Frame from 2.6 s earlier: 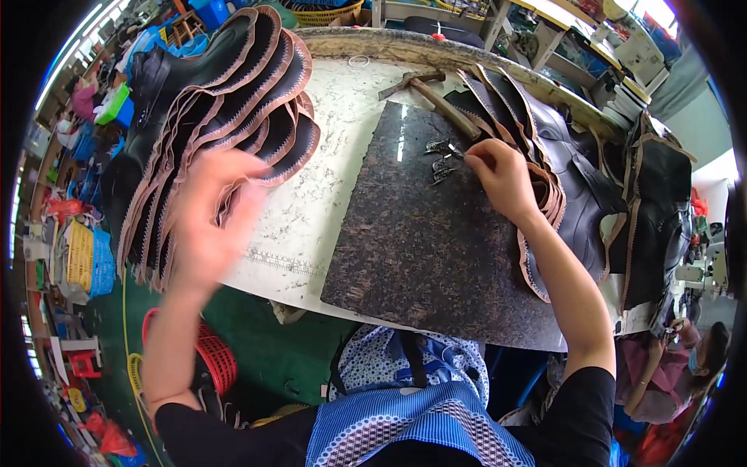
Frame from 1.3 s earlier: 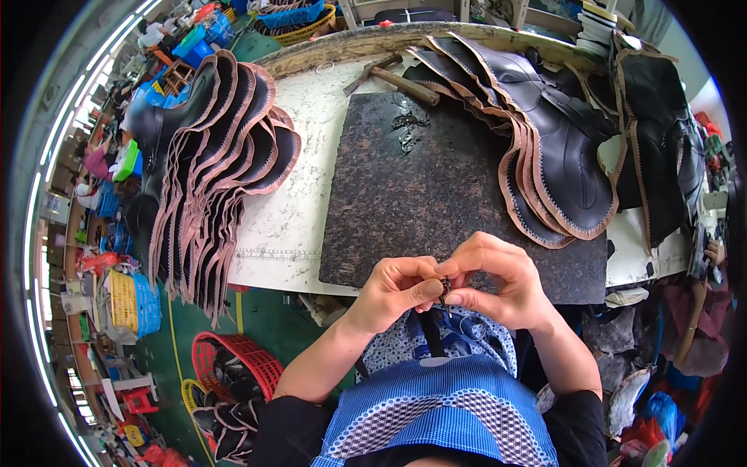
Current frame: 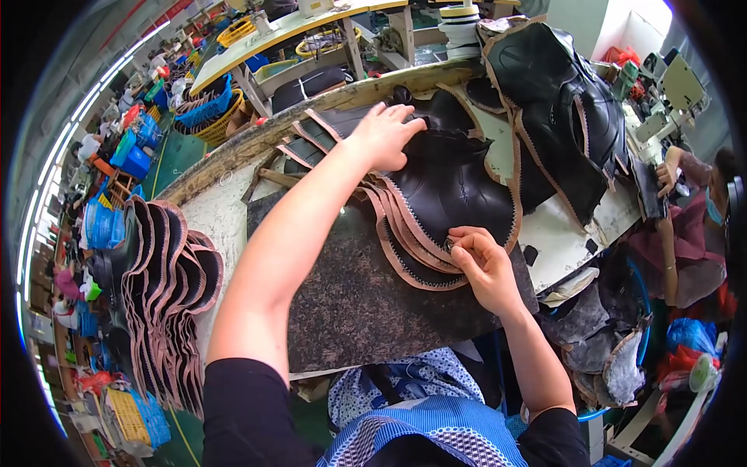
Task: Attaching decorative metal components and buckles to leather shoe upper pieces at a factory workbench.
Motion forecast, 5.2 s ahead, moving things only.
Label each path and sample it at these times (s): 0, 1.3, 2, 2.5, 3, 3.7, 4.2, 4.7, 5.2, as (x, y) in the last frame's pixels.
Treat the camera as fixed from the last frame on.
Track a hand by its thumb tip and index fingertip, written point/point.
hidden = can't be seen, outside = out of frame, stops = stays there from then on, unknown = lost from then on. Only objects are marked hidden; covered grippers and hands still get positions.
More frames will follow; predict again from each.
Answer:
black leather shoe upper with tan edge: (430, 158) (392, 331) (399, 334) (408, 334) (414, 336) (411, 351) (397, 240) (356, 311) (358, 317)
small metal buckle ornament: (449, 244) (405, 324) (408, 333) (408, 343) hidden hidden hidden hidden hidden
left hand: (396, 150)/(421, 125) (389, 336)/(396, 316) (396, 346)/(391, 331) (398, 360)/(390, 345) (382, 370)/(385, 356) (384, 381)/(399, 363) (319, 290)/(344, 271) (350, 362)/(355, 338) (359, 367)/(362, 341)
right hand: (455, 250)/(453, 252) (422, 329)/(419, 323) (414, 338)/(422, 323) (416, 344)/(421, 332) (427, 352)/(414, 324) (438, 368)/(424, 357) (460, 293)/(445, 277) (379, 335)/(387, 324) (381, 336)/(394, 326)

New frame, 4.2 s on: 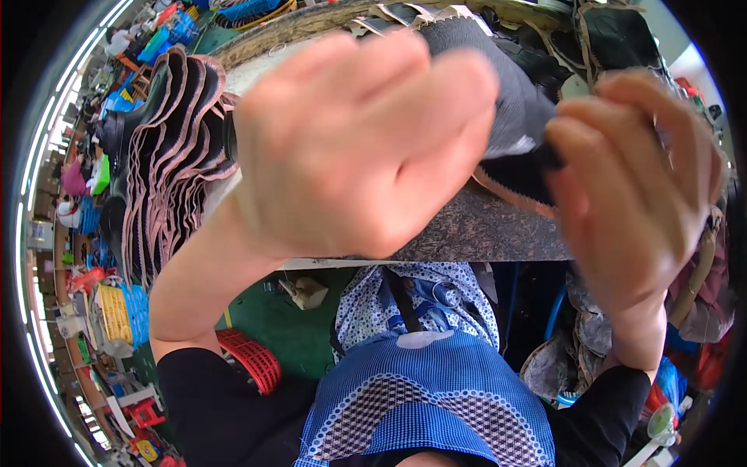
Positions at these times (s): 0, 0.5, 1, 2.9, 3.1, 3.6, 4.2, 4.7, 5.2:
black leather shoe upper with tan edge: (508, 107) (402, 204) (402, 214) (389, 218) (393, 214) (398, 199) (108, 137) (126, 133) (126, 133)
left hand: (417, 125)/(474, 98) (382, 259)/(396, 231) (390, 268)/(403, 237) (387, 272)/(402, 251) (385, 267)/(402, 247) (403, 265)/(402, 226) (100, 125)/(100, 133) (94, 172)/(86, 159) (360, 142)/(360, 131)
right hand: (581, 172)/(582, 141) (424, 233)/(435, 223) (425, 235)/(442, 228) (402, 227)/(414, 219) (398, 228)/(417, 218) (418, 209)/(426, 199) (510, 126)/(500, 121) (389, 225)/(375, 183) (376, 107)/(377, 100)

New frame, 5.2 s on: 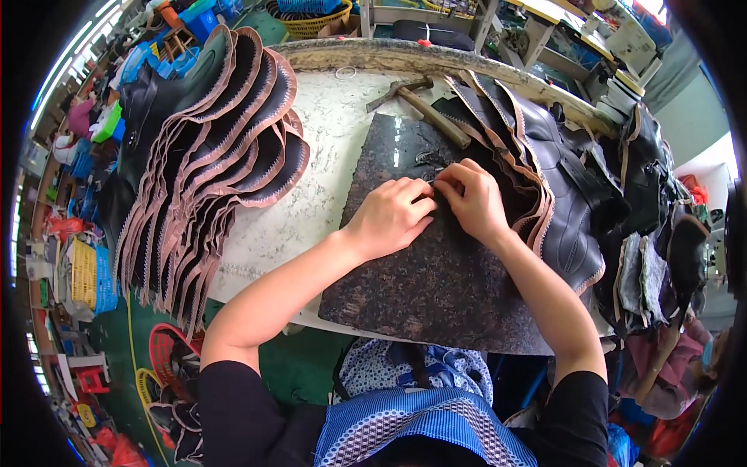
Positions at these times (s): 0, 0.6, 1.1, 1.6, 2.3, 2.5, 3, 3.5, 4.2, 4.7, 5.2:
black leather shoe upper with tan edge: (566, 181) (566, 181) (566, 181) (566, 181) (566, 181) (566, 181) (555, 181) (532, 281) (479, 330) stops
small metal buckle ornament: (434, 183) (442, 253) (451, 302) (476, 312) (499, 304) (559, 281) (572, 258) (598, 297) (493, 329) (485, 334) (483, 337)
left hand: (425, 219)/(430, 208) (435, 250)/(438, 248) (437, 293)/(448, 294) (462, 305)/(466, 311) (486, 294)/(492, 297) (554, 277)/(550, 287) (541, 170)/(561, 155) (521, 279)/(512, 262) (484, 343)/(472, 316) (474, 348)/(471, 327) (478, 351)/(472, 336)
right hand: (446, 184)/(448, 177) (460, 268)/(452, 250) (469, 316)/(461, 305) (481, 328)/(487, 293) (506, 308)/(519, 285) (551, 289)/(566, 266) (580, 252)/(573, 242) (603, 297)/(602, 284) (502, 340)/(506, 312) (490, 338)/(503, 316) (490, 337)/(502, 325)

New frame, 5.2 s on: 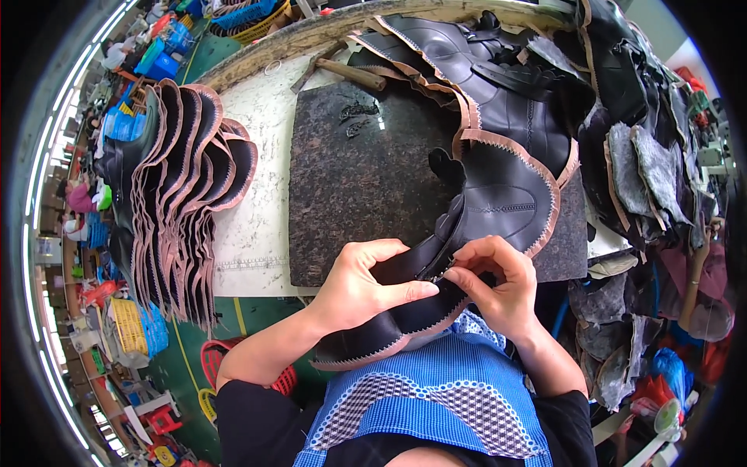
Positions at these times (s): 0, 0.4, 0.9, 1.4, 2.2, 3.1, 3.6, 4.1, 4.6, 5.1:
black leather shoe upper with tan edge: (438, 269) (437, 267) (431, 264) (430, 268) (426, 233) (400, 237) (398, 241) (397, 244) (394, 242) (388, 246)
small metal buckle ornament: (441, 273) (441, 276) (433, 272) (428, 281) hidden hidden hidden hidden hidden hidden
left hand: (431, 290)/(424, 274) (428, 295)/(422, 273) (421, 293)/(413, 278) (417, 296)/(411, 282) (399, 273)/(424, 245) (397, 290)/(405, 263) (403, 295)/(407, 264) (403, 299)/(407, 267) (398, 302)/(408, 270) (398, 303)/(412, 276)
right hand: (450, 272)/(460, 257) (448, 277)/(448, 273) (442, 276)/(446, 260) (442, 282)/(444, 268) (481, 245)/(470, 229) (434, 261)/(437, 253) (428, 259)/(442, 253) (424, 255)/(441, 253) (425, 260)/(447, 251) (408, 264)/(416, 247)

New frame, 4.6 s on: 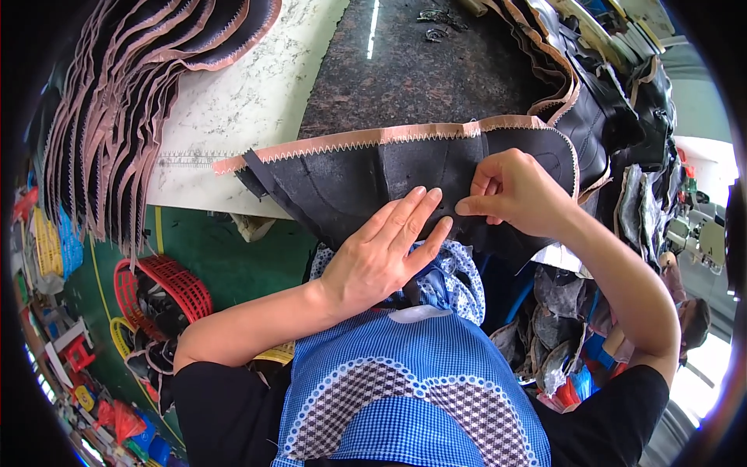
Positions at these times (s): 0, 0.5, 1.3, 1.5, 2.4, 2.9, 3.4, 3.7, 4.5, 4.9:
small metal buckle ornament: (435, 35) (435, 35) (435, 35) (435, 35) (435, 35) (435, 35) (437, 167) (442, 175) (454, 207) (451, 228)
left hand: (413, 250)/(442, 216) (409, 251)/(447, 224) (411, 193)/(412, 164) (410, 187)/(406, 174) unknown
right hand: (462, 209)/(486, 207) (448, 209)/(461, 192) (443, 216)/(471, 191) (442, 217)/(469, 194) (638, 131)/(626, 129) (457, 37)/(458, 31) (458, 149)/(451, 156) (504, 187)/(483, 177) (502, 243)/(508, 180) (498, 241)/(498, 213)

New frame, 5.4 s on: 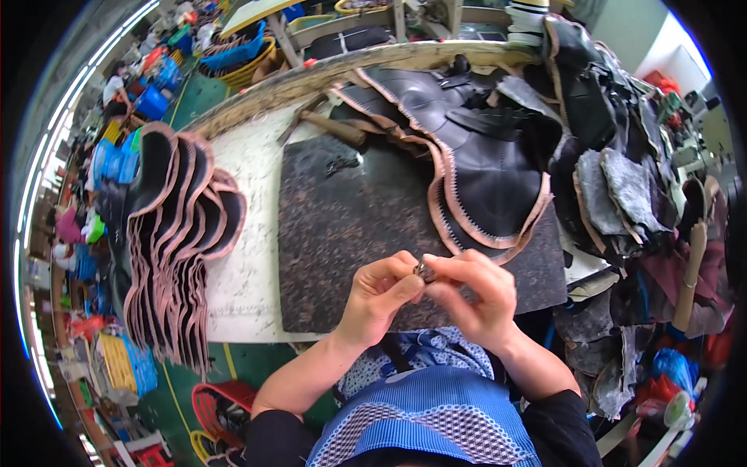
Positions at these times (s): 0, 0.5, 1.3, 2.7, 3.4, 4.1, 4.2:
black leather shoe upper with tan edge: (473, 140) (469, 143) (463, 141) (420, 300) (422, 312) (425, 318) (420, 318)
small metal buckle ornament: (424, 271) (481, 208) (476, 215) (417, 304) (420, 326) (425, 335) (427, 329)
left hand: (417, 283)/(416, 288) (438, 138)/(455, 111) (430, 134)/(446, 108) (405, 324)/(399, 300) (407, 341)/(396, 328) (415, 348)/(399, 336) (415, 348)/(403, 337)
right hand: (431, 290)/(430, 259) (494, 202)/(486, 203) (489, 215)/(486, 216) (430, 311)/(430, 308) (424, 331)/(429, 319) (427, 340)/(430, 327) (426, 341)/(429, 327)

